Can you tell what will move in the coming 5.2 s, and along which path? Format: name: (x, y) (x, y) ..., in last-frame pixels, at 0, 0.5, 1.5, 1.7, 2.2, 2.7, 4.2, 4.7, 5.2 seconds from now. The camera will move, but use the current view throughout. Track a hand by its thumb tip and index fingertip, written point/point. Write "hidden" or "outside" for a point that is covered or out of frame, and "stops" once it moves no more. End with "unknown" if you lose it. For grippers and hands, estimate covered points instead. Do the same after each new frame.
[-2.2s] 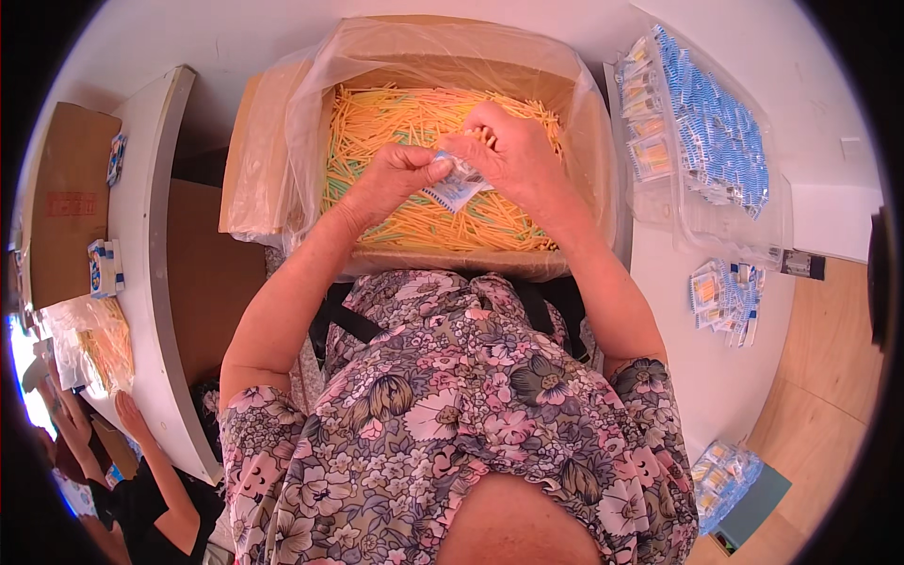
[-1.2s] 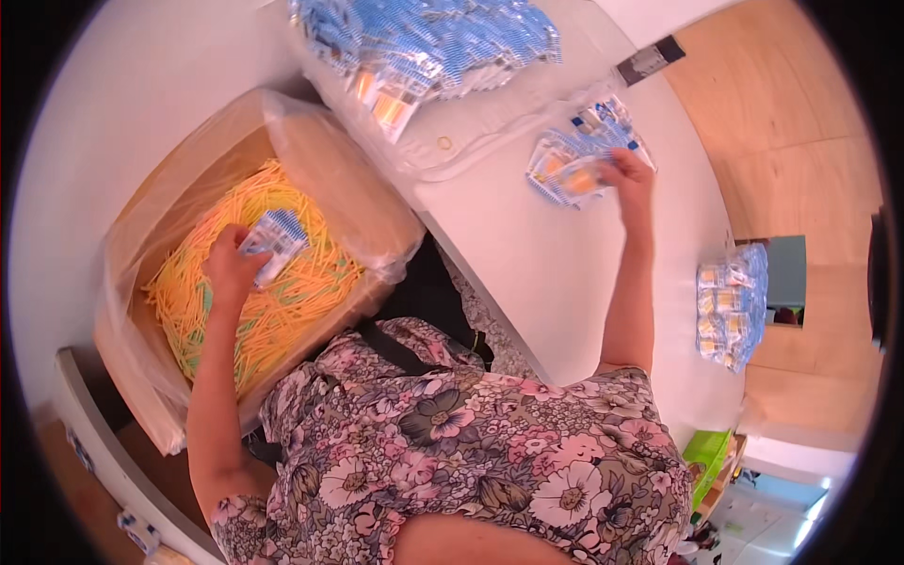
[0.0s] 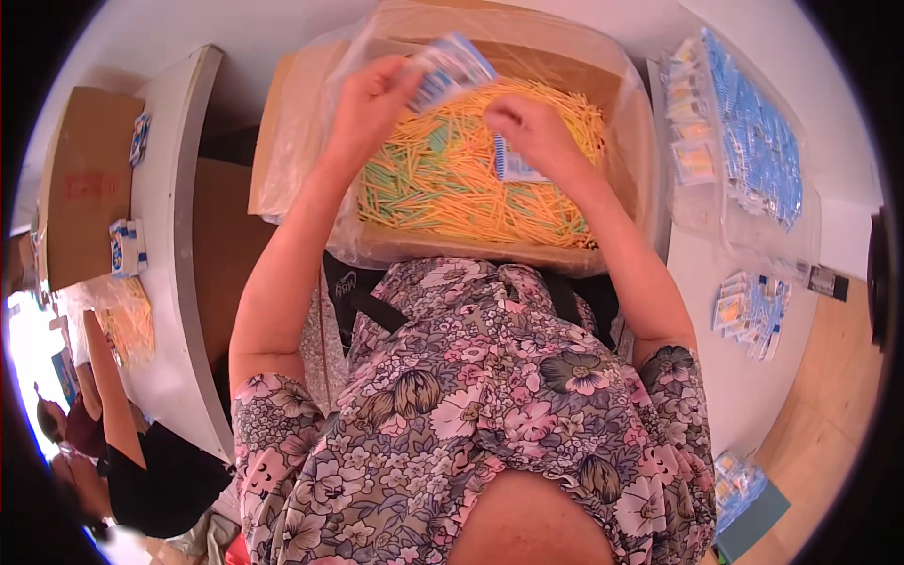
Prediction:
blue-striped clear packet: (448, 73) (364, 63) (351, 66) (357, 65) (502, 159) (546, 195) (539, 148) (537, 153) (539, 146)
bunch of orange sticks: hidden hidden (435, 91) (437, 92) (500, 88) (548, 136) (565, 232) (587, 149) (551, 132)
left hand: (433, 85)/(438, 84) (349, 77)/(358, 74) (336, 80)/(349, 80) (340, 79)/(353, 77) (493, 149)/(506, 145) (531, 181)/(538, 174) (525, 142)/(528, 139) (530, 151)/(541, 143) (528, 141)/(536, 146)
right hand: (491, 121)/(496, 119) (422, 129)/(420, 122) (423, 86)/(418, 94) (419, 71)/(415, 74) (489, 86)/(465, 89) (526, 131)/(531, 130) (550, 215)/(561, 217) (569, 113)/(579, 128) (541, 104)/(560, 112)

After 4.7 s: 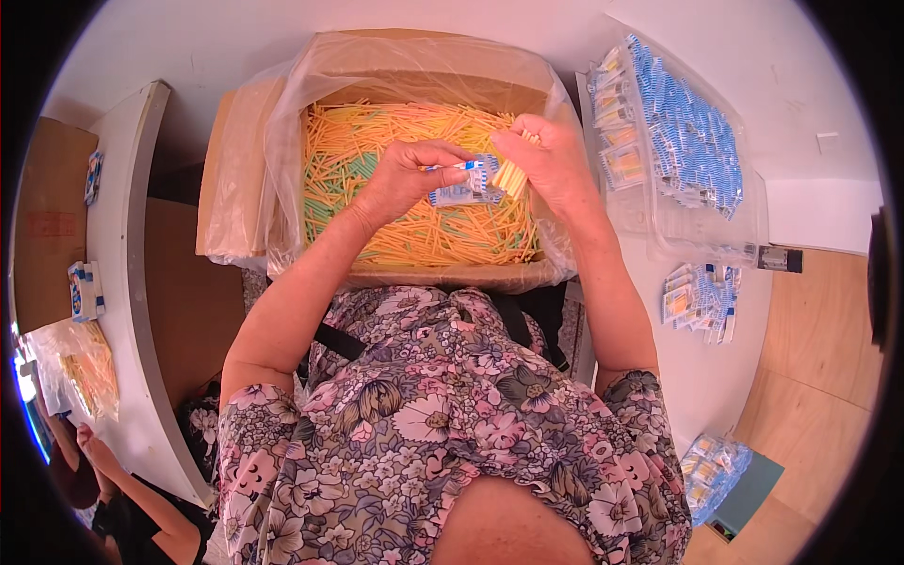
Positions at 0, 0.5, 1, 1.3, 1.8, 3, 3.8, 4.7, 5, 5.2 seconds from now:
blue-striped clear packet: (468, 177) (470, 169) (534, 261) (679, 306) (669, 302) hidden hidden hidden hidden hidden
bunch of orange sticks: (516, 168) (479, 155) hidden hidden hidden hidden hidden hidden hidden hidden
left hand: (461, 175)/(472, 166) (459, 165)/(467, 170) (439, 175)/(445, 172) (550, 285)/(564, 272) (652, 298)/(687, 257) (657, 315)/(684, 274) stops
right hand: (496, 135)/(507, 148) (468, 129)/(487, 135) (562, 260)/(569, 246) (684, 305)/(689, 301) (706, 330)/(703, 331) (689, 337)/(699, 306) (667, 323)/(703, 303) (672, 316)/(691, 303) (667, 312)/(680, 303) (669, 310)/(674, 303)

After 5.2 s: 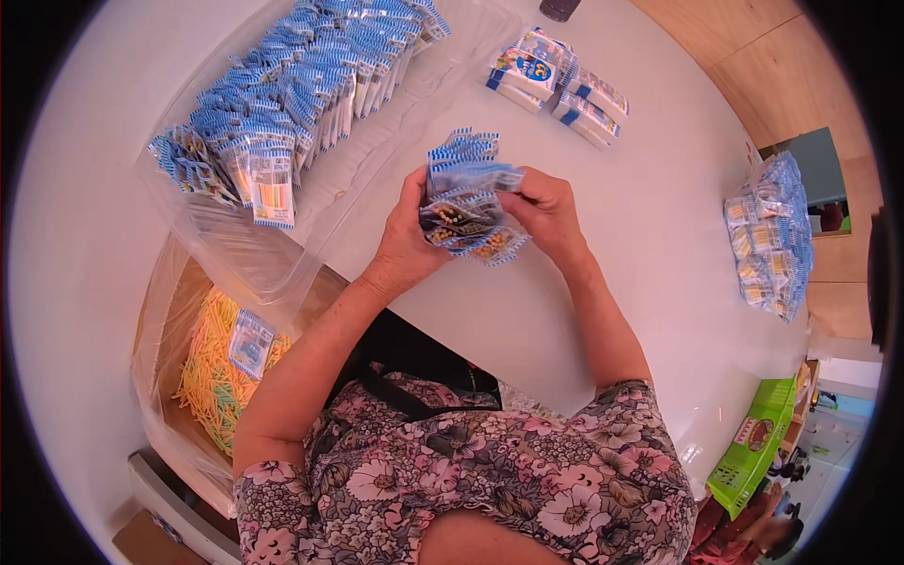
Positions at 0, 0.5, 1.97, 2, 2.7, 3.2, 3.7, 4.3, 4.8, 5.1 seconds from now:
stack of filled blue-striped packets: (469, 196) (468, 201) (474, 217) (476, 212) (260, 174) (254, 169) (237, 169) (259, 177) (239, 213) (239, 213)
blue-striped clear packet: (250, 343) (250, 343) (250, 343) (250, 343) (250, 343) (250, 343) (250, 343) (250, 343) (250, 343) (264, 331)
left hand: (480, 243)/(446, 166) (476, 244)/(445, 169) (487, 244)/(456, 165) (490, 242)/(458, 159) (305, 301)/(291, 270) (308, 296)/(300, 271) (301, 299)/(298, 267) (301, 303)/(294, 271) (247, 342)/(222, 327) (262, 339)/(243, 325)
right hand: (494, 205)/(488, 194) (493, 216)/(483, 195) (489, 244)/(465, 184) (489, 242)/(466, 183) (263, 181)/(292, 136) (248, 190)/(272, 137) (257, 202)/(230, 130) (263, 200)/(224, 132) (210, 282)/(151, 244) (271, 386)/(243, 394)

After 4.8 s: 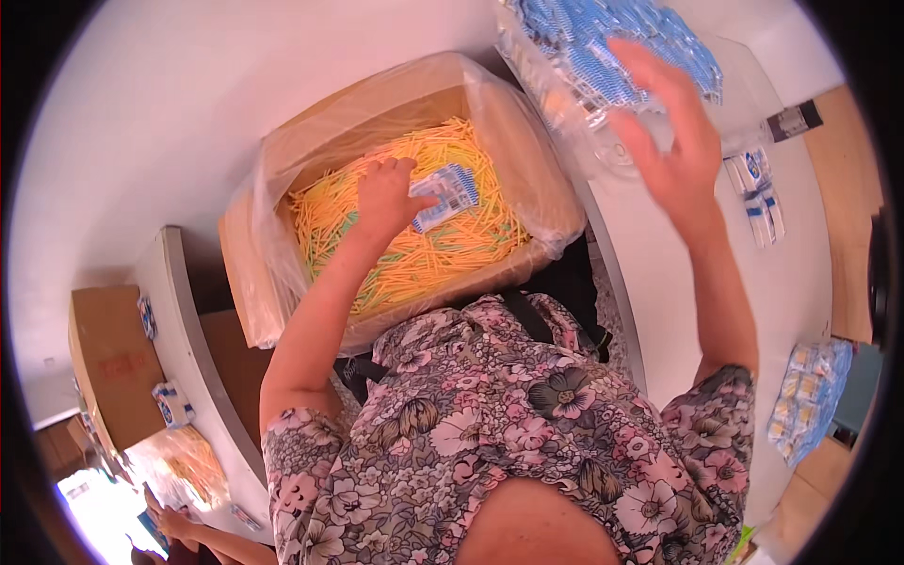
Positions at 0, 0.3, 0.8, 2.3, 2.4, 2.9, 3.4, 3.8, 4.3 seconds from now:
blue-striped clear packet: (444, 196) (447, 197) (428, 181) (278, 186) (277, 186) (266, 190) (269, 189) stops
bunch of green sticks: hidden hidden hidden hidden hidden (367, 194) (353, 166) (358, 176) (364, 165)
left hand: (428, 194)/(416, 165) (432, 203)/(422, 180) (420, 187)/(414, 180) (282, 191)/(288, 180) (280, 191)/(286, 179) (272, 192)/(278, 181) (275, 195)/(280, 184) (277, 194)/(285, 185) (279, 193)/(288, 184)
right hand: (608, 121)/(619, 58) (552, 232)/(547, 216) (442, 184)/(447, 169) (367, 221)/(370, 215) (366, 222)/(371, 215) (361, 206)/(374, 216) (335, 171)/(341, 177) (336, 175)/(345, 182) (341, 157)/(343, 165)

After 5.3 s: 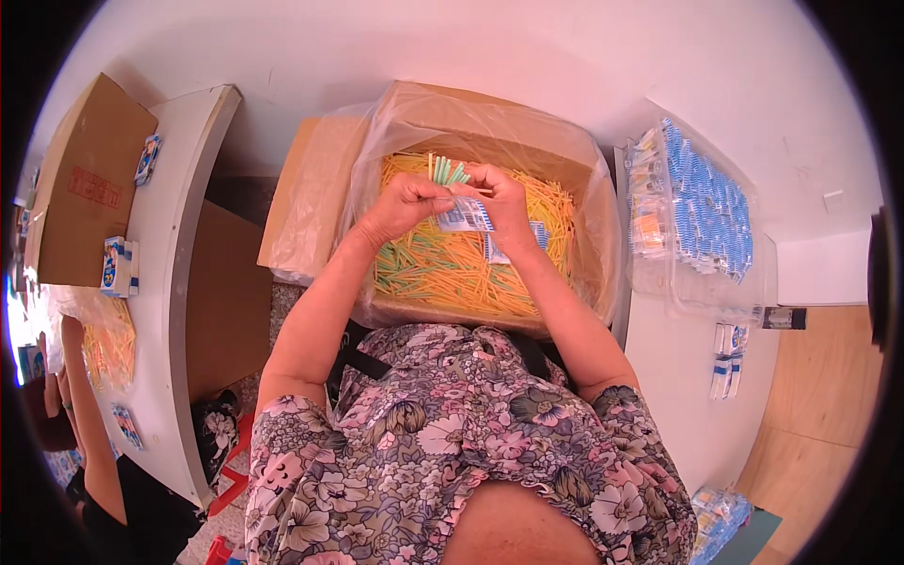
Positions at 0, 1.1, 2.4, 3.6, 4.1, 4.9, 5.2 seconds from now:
blue-striped clear packet: (463, 212) (459, 196) (463, 192) (467, 201) (466, 196) (705, 377) (716, 344)
bunch of green sticks: (449, 175) (437, 160) (500, 229) (513, 201) (480, 179) hidden hidden
left hand: (450, 205)/(454, 204) (445, 190)/(449, 190) (452, 195)/(463, 194) (456, 207)/(462, 197) (452, 201)/(460, 198) (455, 224)/(454, 219) (487, 237)/(493, 212)
right hand: (456, 187)/(456, 178) (475, 180)/(470, 175) (478, 213)/(496, 220) (499, 165)/(511, 190) (462, 158)/(481, 170) (725, 363)/(729, 355) (726, 333)/(734, 332)

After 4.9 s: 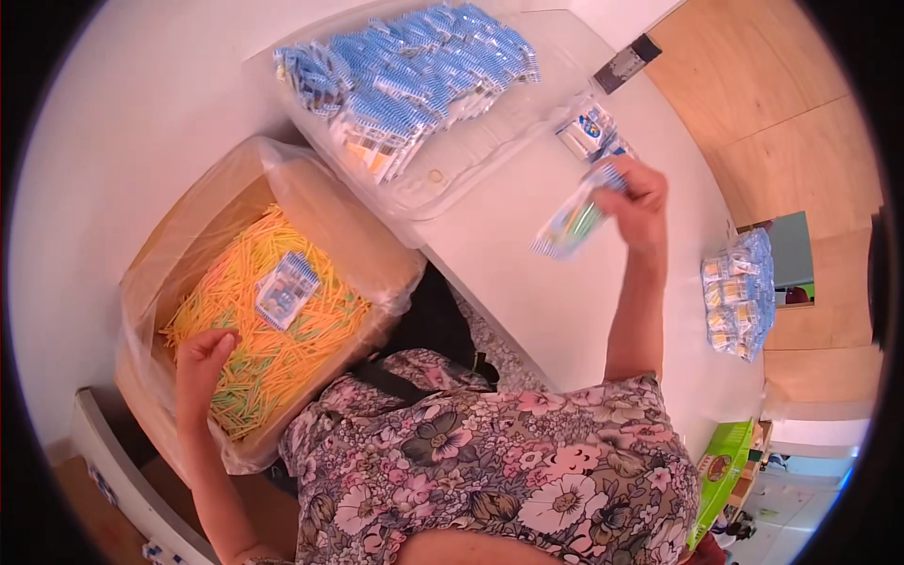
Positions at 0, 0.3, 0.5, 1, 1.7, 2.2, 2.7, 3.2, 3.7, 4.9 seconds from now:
blue-striped clear packet: (579, 212) (583, 144) (589, 138) (571, 143) stops
blue-striped clear packet: (287, 291) (287, 291) (287, 291) (287, 291) (295, 288) (221, 303) (122, 367) (125, 374) (126, 372) (213, 345)
bunch of orange sticks: hidden hidden hidden hidden hidden hidden hidden hidden (204, 323) (181, 297)
left hand: (233, 339)/(234, 331) (276, 304)/(260, 282) (292, 289)/(275, 271) (289, 279)/(272, 267) (285, 272)/(279, 272) (211, 294)/(218, 292) (125, 366)/(127, 356) (127, 375)/(126, 360) (127, 373)/(128, 361) (207, 342)/(209, 334)
right hand: (585, 182)/(583, 168) (582, 128)/(590, 118) (595, 121)/(610, 107) (544, 187)/(548, 173) (362, 294)/(347, 293) (241, 281)/(246, 272) (212, 320)/(211, 312) (172, 330)/(156, 326) (216, 321)/(219, 313) (169, 305)/(166, 308)

